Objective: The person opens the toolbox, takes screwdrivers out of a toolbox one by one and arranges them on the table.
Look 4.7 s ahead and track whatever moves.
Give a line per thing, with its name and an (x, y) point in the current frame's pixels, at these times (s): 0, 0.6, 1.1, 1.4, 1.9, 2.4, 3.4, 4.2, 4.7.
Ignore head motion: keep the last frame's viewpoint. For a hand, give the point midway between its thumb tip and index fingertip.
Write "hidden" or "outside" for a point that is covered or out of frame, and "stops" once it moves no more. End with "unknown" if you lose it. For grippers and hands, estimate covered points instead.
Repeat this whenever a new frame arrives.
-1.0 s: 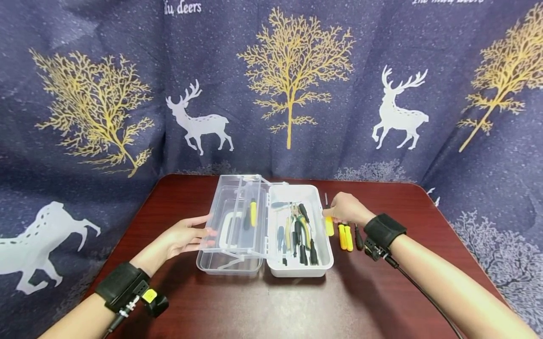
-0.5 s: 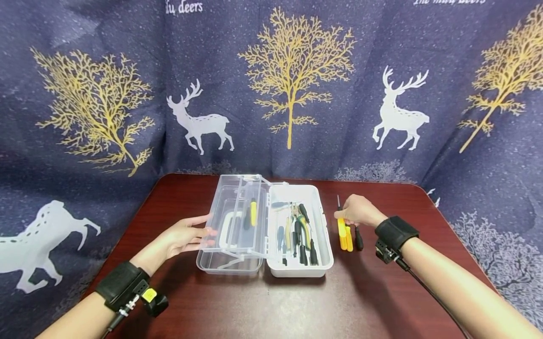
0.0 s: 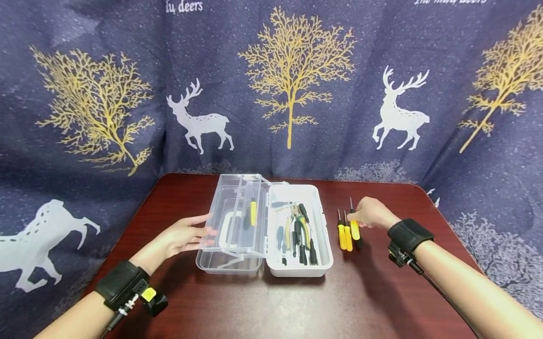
yellow-handled screwdriver: (354, 224) (368, 230) (373, 235) (373, 238) (368, 238) (366, 237) (368, 233) stops
left hand: (210, 224) (210, 224) (210, 224) (210, 224) (210, 224) (210, 224) (209, 223) (200, 220) (211, 235)
right hand: (355, 223) (369, 229) (373, 234) (371, 236) (366, 237) (365, 236) (317, 215) stops

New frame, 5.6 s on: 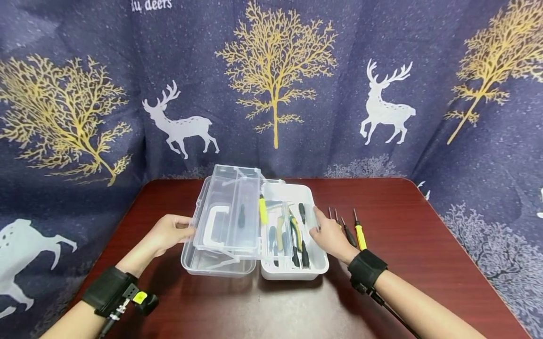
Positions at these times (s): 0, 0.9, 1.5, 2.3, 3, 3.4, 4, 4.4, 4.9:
left hand: (195, 229) (196, 230) (198, 237) (197, 246) (201, 243) unknown
right hand: (313, 218) (313, 217) (311, 217) (309, 218) (312, 217) (311, 217) (311, 218) (307, 216) (279, 209)

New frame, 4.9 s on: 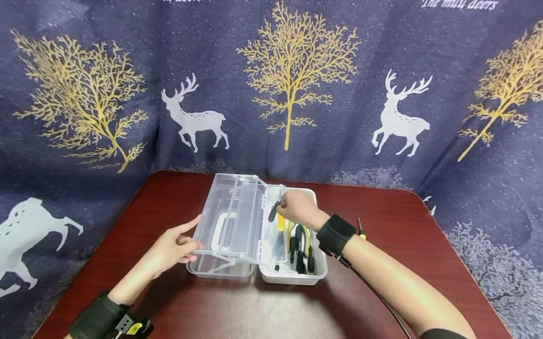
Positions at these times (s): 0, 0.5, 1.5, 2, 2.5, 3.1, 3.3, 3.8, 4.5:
yellow-handled screwdriver: (281, 218) (281, 218) (278, 216) (277, 215) (278, 216) (276, 213) (274, 215) (279, 215) (297, 213)
small black screwdriver: (274, 210) (273, 212) (258, 200) stops
right hand: (286, 210) (280, 206) (276, 208) (276, 210) (276, 208) (280, 208) (278, 207) (281, 208) (301, 206)

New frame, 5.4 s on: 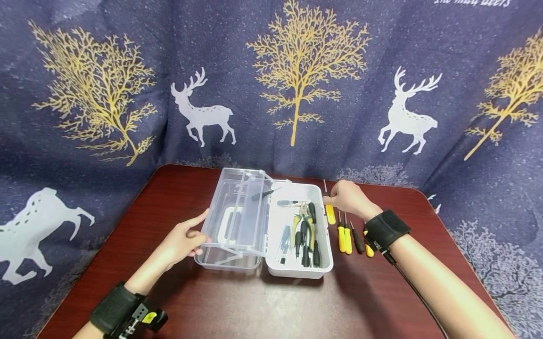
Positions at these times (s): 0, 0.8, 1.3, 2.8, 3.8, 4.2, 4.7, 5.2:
yellow-handled screwdriver: (329, 208) (350, 213) (362, 218) (386, 233) (380, 243) (380, 244) (377, 241) (378, 239)
right hand: (332, 202) (353, 208) (365, 214) (389, 230) (381, 241) (380, 242) (380, 237) (373, 225)

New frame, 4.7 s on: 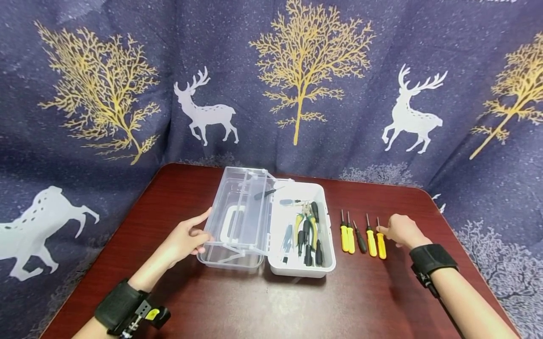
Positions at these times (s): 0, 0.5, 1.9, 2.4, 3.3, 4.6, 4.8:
small black screwdriver: (266, 193) (266, 193) (266, 193) (266, 193) (266, 193) (270, 207) (273, 208)
right hand: (384, 237) (377, 225) (314, 189) (294, 186) (270, 189) (271, 206) (272, 208)

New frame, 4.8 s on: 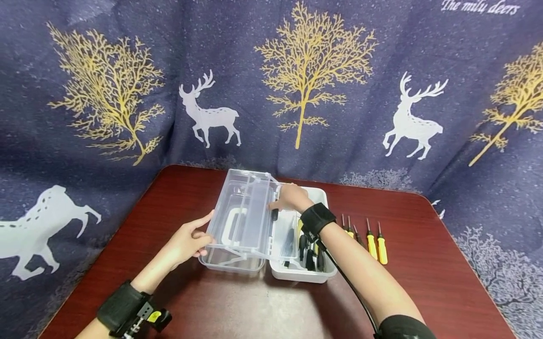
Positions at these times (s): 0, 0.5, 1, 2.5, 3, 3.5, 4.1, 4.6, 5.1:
small black screwdriver: (275, 211) (275, 212) (276, 214) (279, 210) (282, 206) (291, 206) (313, 208) (332, 211) (357, 216)
right hand: (274, 211) (275, 210) (277, 209) (281, 206) (282, 203) (291, 202) (313, 203) (334, 207) (359, 215)

